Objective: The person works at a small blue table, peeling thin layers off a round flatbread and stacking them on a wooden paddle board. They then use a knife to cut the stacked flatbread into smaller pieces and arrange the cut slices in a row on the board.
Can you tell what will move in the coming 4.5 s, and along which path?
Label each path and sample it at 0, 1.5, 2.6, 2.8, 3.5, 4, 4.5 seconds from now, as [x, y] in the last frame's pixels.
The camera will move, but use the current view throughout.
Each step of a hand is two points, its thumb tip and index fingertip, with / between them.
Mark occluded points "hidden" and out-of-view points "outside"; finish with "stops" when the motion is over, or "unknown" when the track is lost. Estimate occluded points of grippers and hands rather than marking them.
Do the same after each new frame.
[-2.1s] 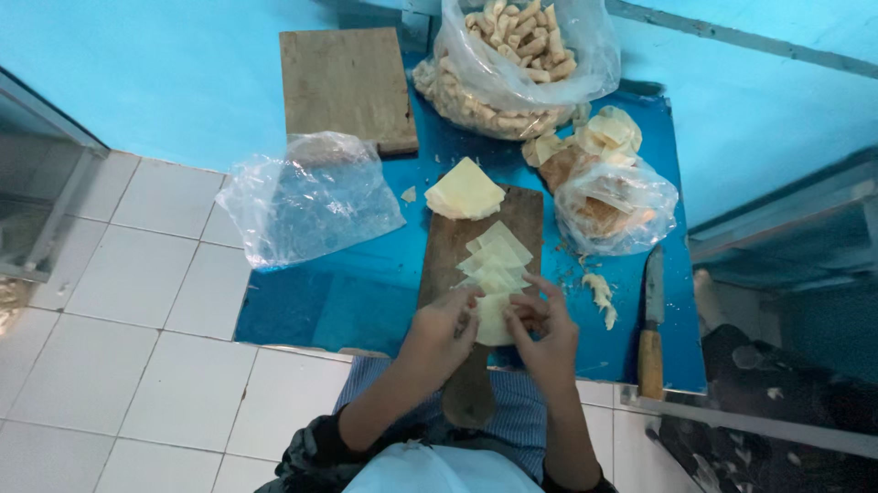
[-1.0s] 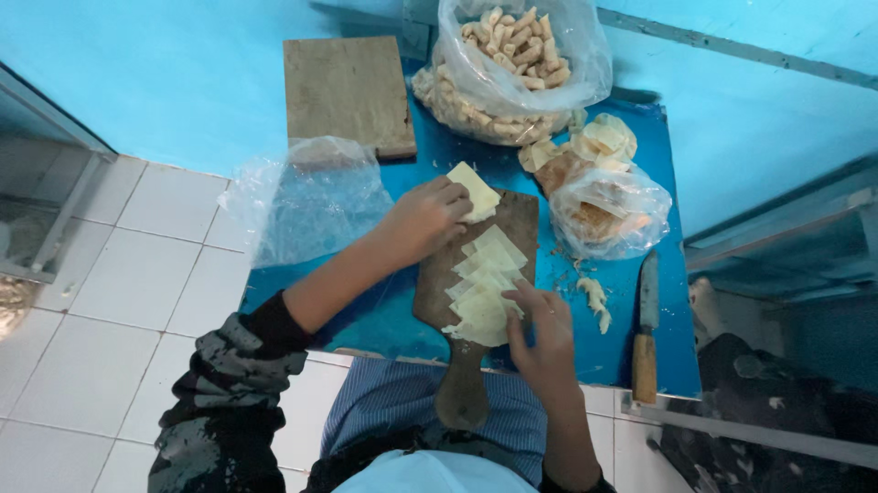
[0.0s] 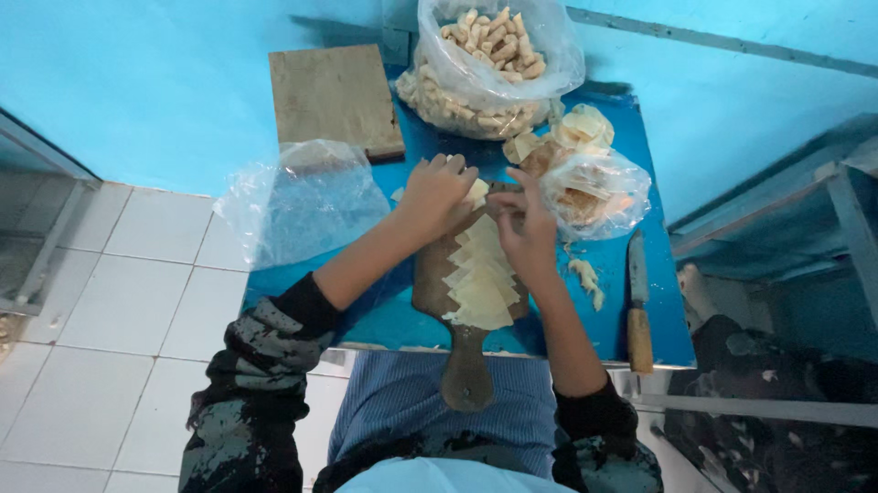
thin pale flatbread wedge: [473, 193] [486, 260] [486, 298] [479, 312] [486, 319] stops
left hand: [473, 208]/[465, 188] [459, 260]/[473, 238] [456, 292]/[464, 285] [448, 317]/[455, 310] [447, 339]/[459, 319] [470, 344]/[472, 321] [471, 346]/[474, 323]
right hand: [504, 213]/[511, 172] [513, 259]/[533, 226] [525, 297]/[530, 292] [514, 325]/[516, 317] [588, 308]/[584, 276] [513, 322]/[486, 288] [525, 301]/[502, 275]

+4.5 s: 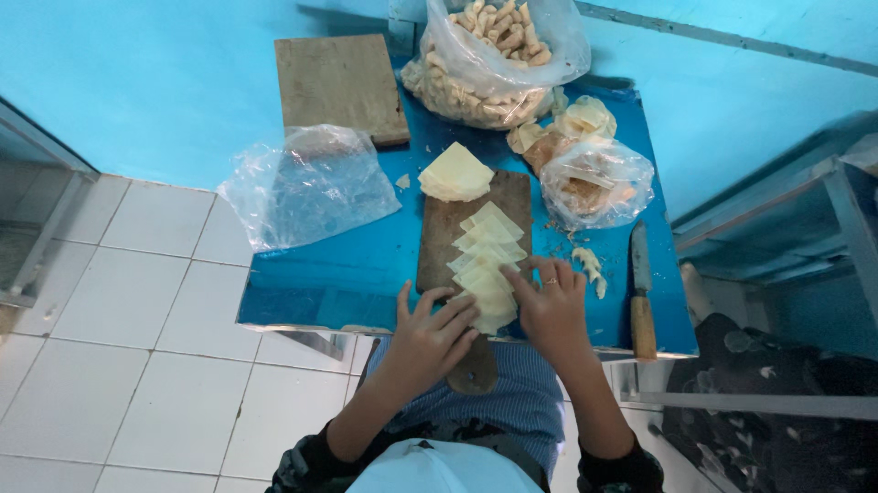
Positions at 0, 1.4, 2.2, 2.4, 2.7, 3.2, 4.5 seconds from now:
right hand: [526, 293]/[504, 266] [523, 276]/[491, 250] [533, 267]/[501, 233] [527, 267]/[500, 241] [518, 268]/[496, 238] [602, 294]/[581, 258] [527, 241]/[504, 212]

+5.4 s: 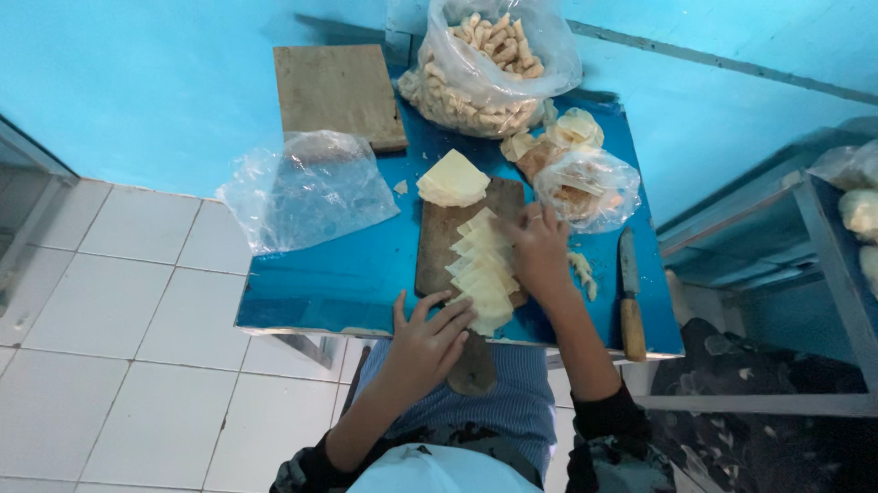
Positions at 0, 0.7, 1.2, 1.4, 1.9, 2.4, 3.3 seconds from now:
thin pale flatbread wedge: [486, 310] [486, 310] [486, 310] [486, 310] [486, 310] [486, 310] [467, 322]
small pale spoon: [579, 185] [573, 181] [569, 178] [568, 178] [572, 165] [592, 173] [503, 298]
left hand: [464, 336]/[471, 315] [468, 315]/[454, 284] [459, 294]/[450, 293] [454, 295]/[445, 280] [449, 293]/[445, 286] [447, 293]/[436, 289] [446, 320]/[435, 292]
right hand: [519, 243]/[497, 221] [576, 188]/[583, 169] [581, 184]/[587, 173] [582, 181]/[585, 171] [566, 165]/[590, 156] [597, 171]/[624, 164] [540, 293]/[567, 289]

